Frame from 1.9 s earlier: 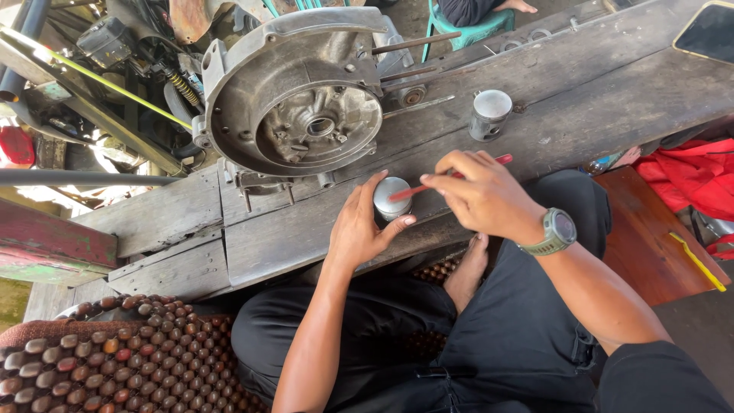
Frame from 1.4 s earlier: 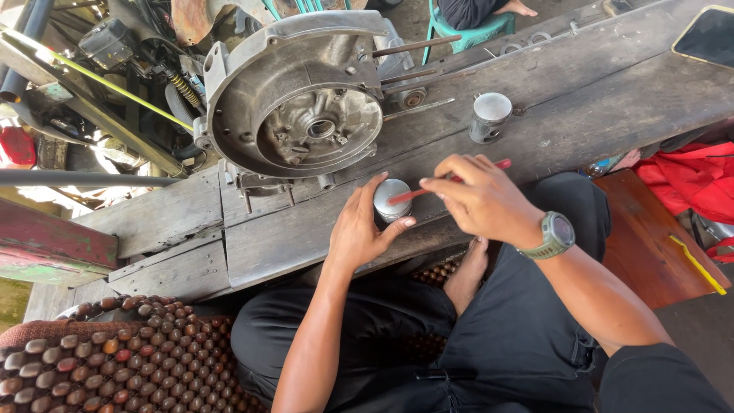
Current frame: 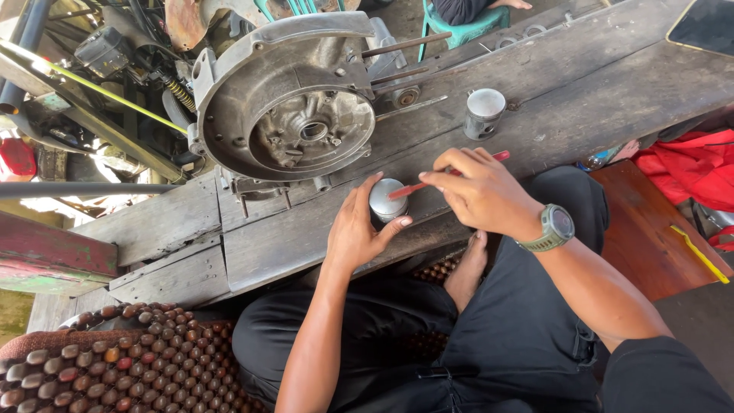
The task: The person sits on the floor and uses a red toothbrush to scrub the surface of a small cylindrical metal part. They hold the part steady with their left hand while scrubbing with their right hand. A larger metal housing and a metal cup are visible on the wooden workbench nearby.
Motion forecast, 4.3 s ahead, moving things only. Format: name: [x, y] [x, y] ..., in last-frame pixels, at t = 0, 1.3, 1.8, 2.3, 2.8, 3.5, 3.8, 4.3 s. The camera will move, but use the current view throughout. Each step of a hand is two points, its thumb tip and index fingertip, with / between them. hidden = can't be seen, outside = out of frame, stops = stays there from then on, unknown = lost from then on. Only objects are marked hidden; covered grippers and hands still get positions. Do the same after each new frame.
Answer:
red toothbrush: [448, 174] [440, 186] [442, 184] [438, 185] [436, 188] [438, 171] [430, 169] [475, 161]
small cylindrical metal piston: [388, 198] [388, 198] [389, 199] [388, 200] [389, 202] [392, 201] [391, 201] [413, 189]
left hand: [410, 221]/[380, 173] [410, 221]/[380, 173] [411, 222]/[381, 173] [412, 224]/[381, 174] [412, 224]/[383, 173] [415, 220]/[388, 177] [414, 222]/[388, 179] [438, 208]/[409, 165]
right hand: [443, 182]/[429, 184] [429, 193]/[416, 193] [433, 190]/[424, 194] [431, 193]/[419, 198] [430, 197]/[416, 200] [433, 180]/[423, 188] [428, 177]/[418, 185] [467, 167]/[452, 171]

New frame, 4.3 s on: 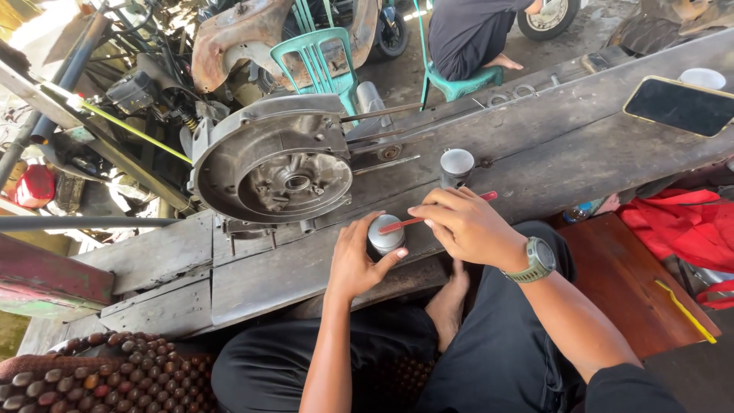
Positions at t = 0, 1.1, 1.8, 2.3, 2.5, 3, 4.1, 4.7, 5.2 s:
red toothbrush: [438, 212] [442, 212] [439, 215] [440, 214] [433, 224] [439, 218] [435, 231] [439, 224] [437, 230]
right hand: [431, 218]/[418, 220] [435, 214]/[435, 221] [430, 219]/[429, 221] [435, 218]/[431, 220] [429, 228]/[423, 230] [436, 219]/[430, 220] [430, 233]/[424, 233] stops

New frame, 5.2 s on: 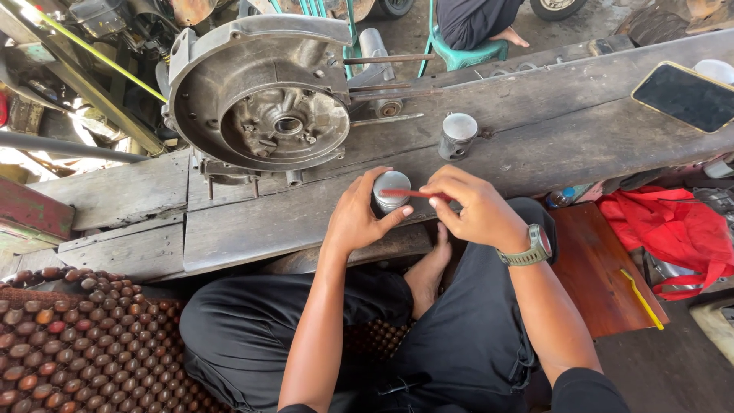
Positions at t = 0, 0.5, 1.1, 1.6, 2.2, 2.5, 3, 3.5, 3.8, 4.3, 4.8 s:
red toothbrush: [437, 196] [443, 188] [442, 193] [443, 188] [443, 192] [437, 198] [448, 184] [439, 199] [447, 190] [438, 192] [454, 185]
right hand: [433, 199]/[424, 197] [441, 190]/[433, 187] [437, 197]/[430, 193] [439, 192]/[432, 191] [437, 197]/[431, 195] [432, 202]/[423, 200] [446, 186]/[435, 186] [431, 201]/[423, 202] [436, 192]/[427, 193] [433, 195]/[420, 193] [442, 191]/[444, 190]

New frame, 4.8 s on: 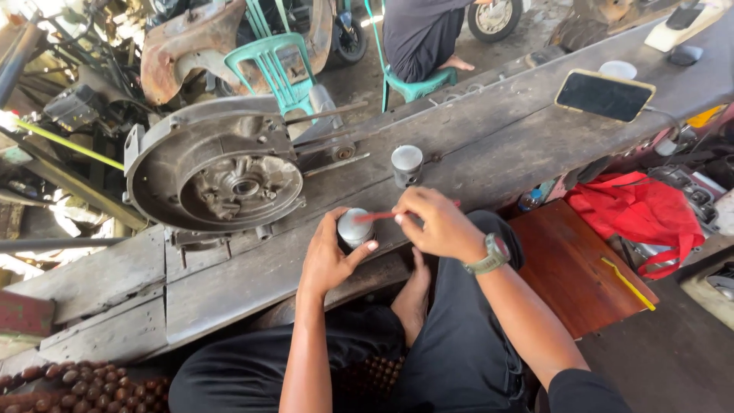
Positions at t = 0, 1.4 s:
red toothbrush: [407, 211] [396, 223]
right hand: [398, 218]/[399, 217] [389, 227]/[395, 232]

